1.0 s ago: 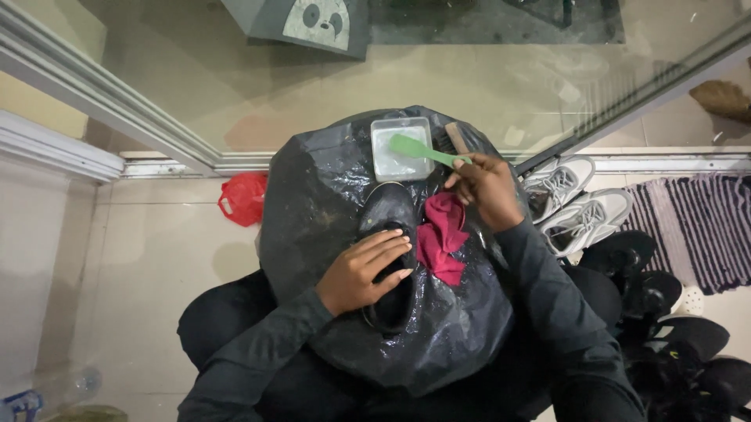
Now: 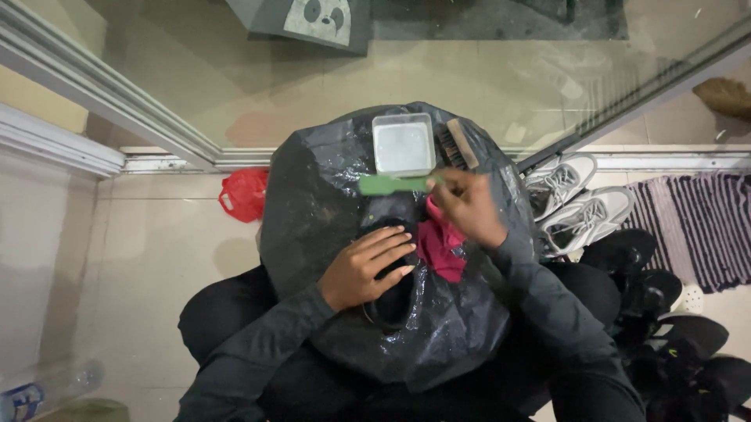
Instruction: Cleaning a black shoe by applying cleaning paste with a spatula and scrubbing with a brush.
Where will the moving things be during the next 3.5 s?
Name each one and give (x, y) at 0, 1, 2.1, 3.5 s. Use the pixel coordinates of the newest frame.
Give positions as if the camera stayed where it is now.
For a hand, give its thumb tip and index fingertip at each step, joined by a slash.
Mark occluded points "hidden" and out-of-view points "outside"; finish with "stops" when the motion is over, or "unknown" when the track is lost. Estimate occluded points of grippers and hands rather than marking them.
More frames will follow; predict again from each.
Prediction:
green plastic spatula: (399, 185) (404, 207) (432, 192) (435, 201)
right hand: (435, 186)/(427, 192) (447, 206)/(439, 212) (475, 192)/(465, 198) (479, 198)/(468, 191)

